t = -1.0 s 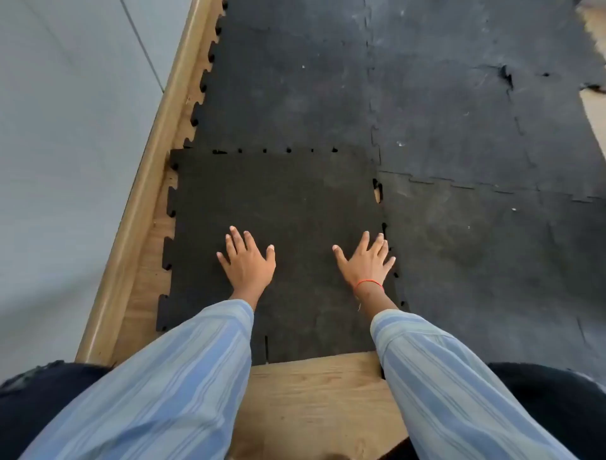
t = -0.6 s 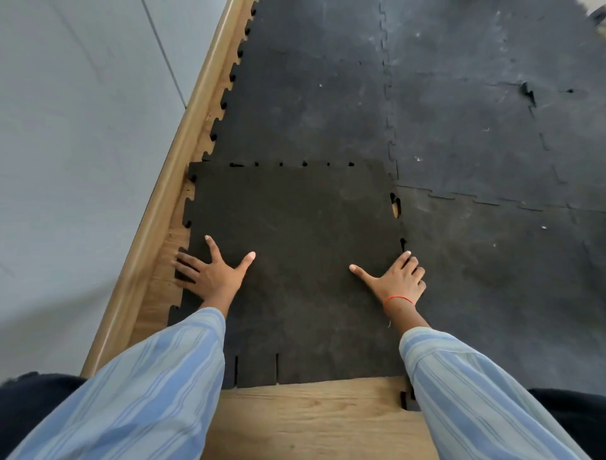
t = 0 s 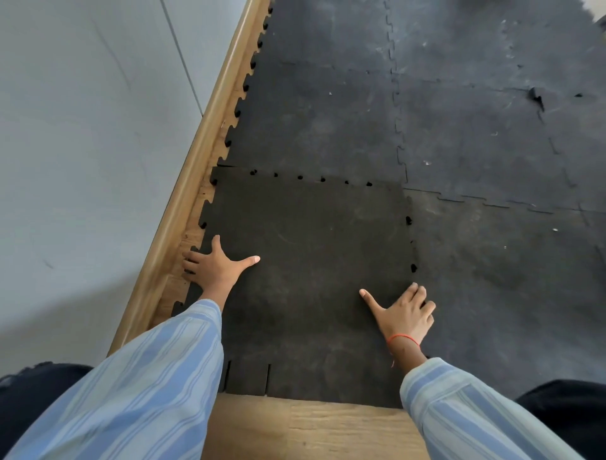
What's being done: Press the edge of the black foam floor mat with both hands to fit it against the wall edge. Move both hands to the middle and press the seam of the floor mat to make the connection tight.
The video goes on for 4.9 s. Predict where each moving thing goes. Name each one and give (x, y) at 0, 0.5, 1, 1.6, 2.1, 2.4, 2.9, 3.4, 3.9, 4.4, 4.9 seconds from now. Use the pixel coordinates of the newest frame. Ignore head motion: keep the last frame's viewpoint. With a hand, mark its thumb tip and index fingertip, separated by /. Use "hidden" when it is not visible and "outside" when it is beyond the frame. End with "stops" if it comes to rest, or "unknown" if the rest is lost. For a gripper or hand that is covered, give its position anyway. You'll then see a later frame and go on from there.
black interlocking foam mat tile: (305, 277) (303, 278) (302, 276) (298, 273) (298, 271) (298, 269) (295, 270) (299, 266) stops
left hand: (258, 256)/(214, 236) (256, 253)/(213, 229) (255, 257)/(214, 232) (292, 267)/(257, 245) (323, 271)/(291, 247) (335, 273)/(301, 248) (335, 273)/(302, 248) (344, 283)/(330, 257) (344, 283)/(329, 258) (347, 273)/(334, 247) (341, 232)/(337, 208)
right hand: (363, 292)/(419, 287) (360, 288)/(415, 287) (364, 296)/(412, 285) (358, 289)/(399, 276) (378, 293)/(419, 282) (382, 270)/(418, 258) (378, 261)/(411, 246) (391, 307)/(406, 299) (383, 334)/(411, 315) (384, 280)/(407, 267) (373, 226)/(394, 209)

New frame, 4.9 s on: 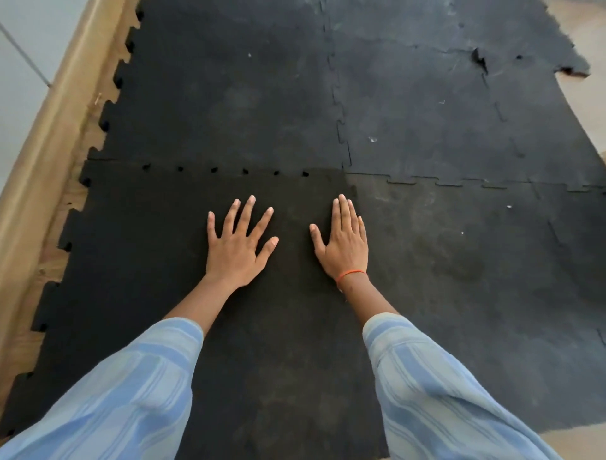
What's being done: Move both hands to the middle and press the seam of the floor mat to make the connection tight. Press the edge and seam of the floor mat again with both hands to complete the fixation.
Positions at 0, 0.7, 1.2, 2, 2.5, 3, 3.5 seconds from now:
left hand: (273, 238)/(266, 206) (276, 231)/(267, 193) (273, 215)/(262, 183) (251, 215)/(239, 178) (216, 216)/(189, 167) (188, 214)/(147, 167) (222, 271)/(200, 243)
right hand: (314, 225)/(338, 201) (317, 212)/(346, 192) (295, 197)/(314, 179) (276, 195)/(290, 170) (265, 197)/(291, 168) (221, 220)/(236, 173) (248, 257)/(270, 227)

